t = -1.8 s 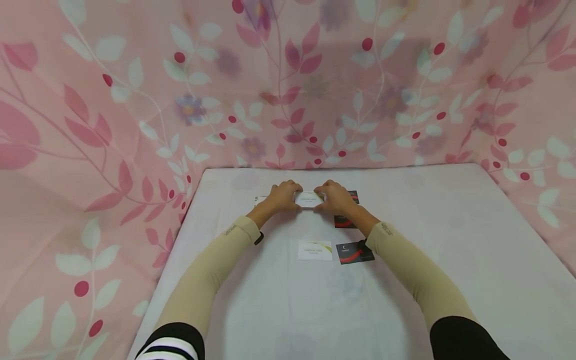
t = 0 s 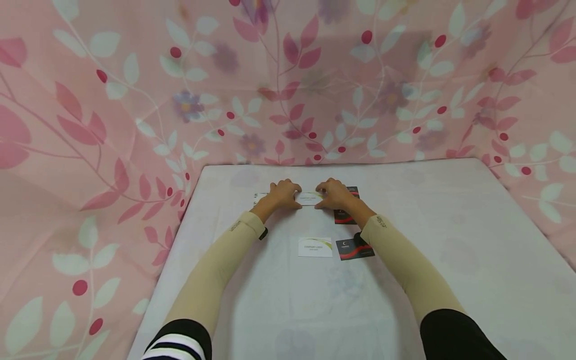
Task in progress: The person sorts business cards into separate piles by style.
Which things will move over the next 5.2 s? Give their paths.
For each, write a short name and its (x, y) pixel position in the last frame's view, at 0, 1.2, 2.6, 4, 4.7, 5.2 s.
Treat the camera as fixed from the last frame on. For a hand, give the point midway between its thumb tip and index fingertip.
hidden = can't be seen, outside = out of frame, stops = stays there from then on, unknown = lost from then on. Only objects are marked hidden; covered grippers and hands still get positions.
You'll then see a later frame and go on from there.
left hand: (300, 200) (297, 200) (298, 200) (302, 218) (308, 247) (306, 251)
right hand: (313, 199) (316, 199) (315, 198) (320, 216) (322, 247) (322, 251)

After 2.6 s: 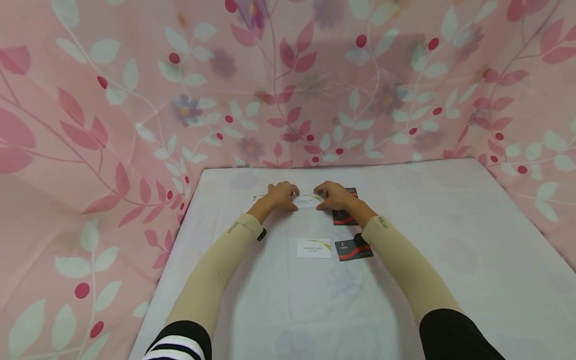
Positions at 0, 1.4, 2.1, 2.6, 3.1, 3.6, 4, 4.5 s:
white business card with green swoosh: (314, 248) (314, 248) (314, 248) (313, 249) (313, 237) (310, 223) (308, 218) (307, 212)
left hand: (296, 202) (300, 219) (306, 248) (304, 252) (304, 240) (299, 227) (297, 221) (296, 215)
right hand: (313, 200) (318, 217) (320, 248) (320, 252) (321, 233) (316, 224) (314, 220) (314, 215)

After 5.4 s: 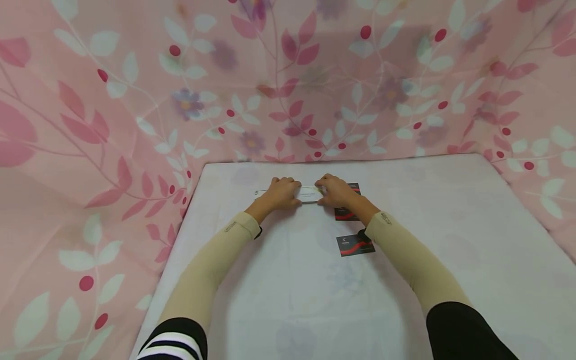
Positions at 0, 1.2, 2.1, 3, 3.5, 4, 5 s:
left hand: (300, 195) (298, 199) (295, 200) (297, 195) (314, 187) (329, 188) (334, 195)
right hand: (314, 195) (314, 197) (316, 196) (316, 195) (345, 186) (350, 188) (351, 192)

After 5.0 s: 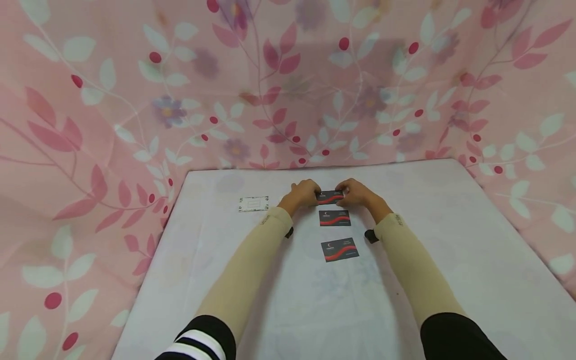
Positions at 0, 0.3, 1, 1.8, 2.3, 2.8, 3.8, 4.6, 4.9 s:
left hand: (318, 200) (318, 199) (318, 201) (317, 201) (318, 202) (329, 201) (329, 217) (326, 218) (324, 217)
right hand: (335, 197) (335, 198) (335, 197) (335, 199) (336, 199) (338, 200) (338, 219) (341, 217) (341, 212)

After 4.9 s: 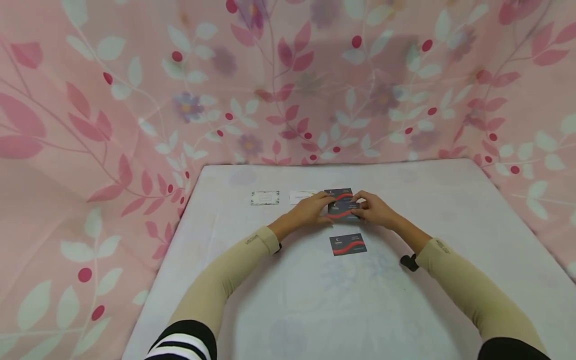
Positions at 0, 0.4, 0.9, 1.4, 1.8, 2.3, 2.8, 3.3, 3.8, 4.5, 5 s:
black business card with red stripe: (343, 210) (342, 206) (340, 206) (341, 202) (340, 198) stops
left hand: (334, 212) (333, 208) (331, 204) (332, 203) (331, 199) (331, 195) (331, 198) (330, 199) (329, 200) (329, 200) (333, 196)
right hand: (351, 208) (349, 204) (346, 207) (347, 204) (346, 198) stops

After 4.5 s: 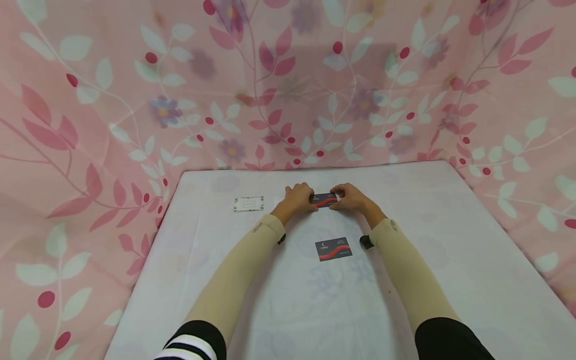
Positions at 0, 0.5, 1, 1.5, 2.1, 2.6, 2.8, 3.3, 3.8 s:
black business card with red stripe: (334, 249) (334, 249) (334, 249) (334, 249) (334, 249) (334, 247) (334, 247) (334, 245) (330, 228)
left hand: (314, 204) (318, 200) (310, 200) (314, 201) (321, 226) (327, 245) (325, 250) (325, 249) (321, 228)
right hand: (328, 200) (330, 199) (329, 200) (329, 200) (335, 218) (337, 245) (339, 250) (339, 241) (338, 223)

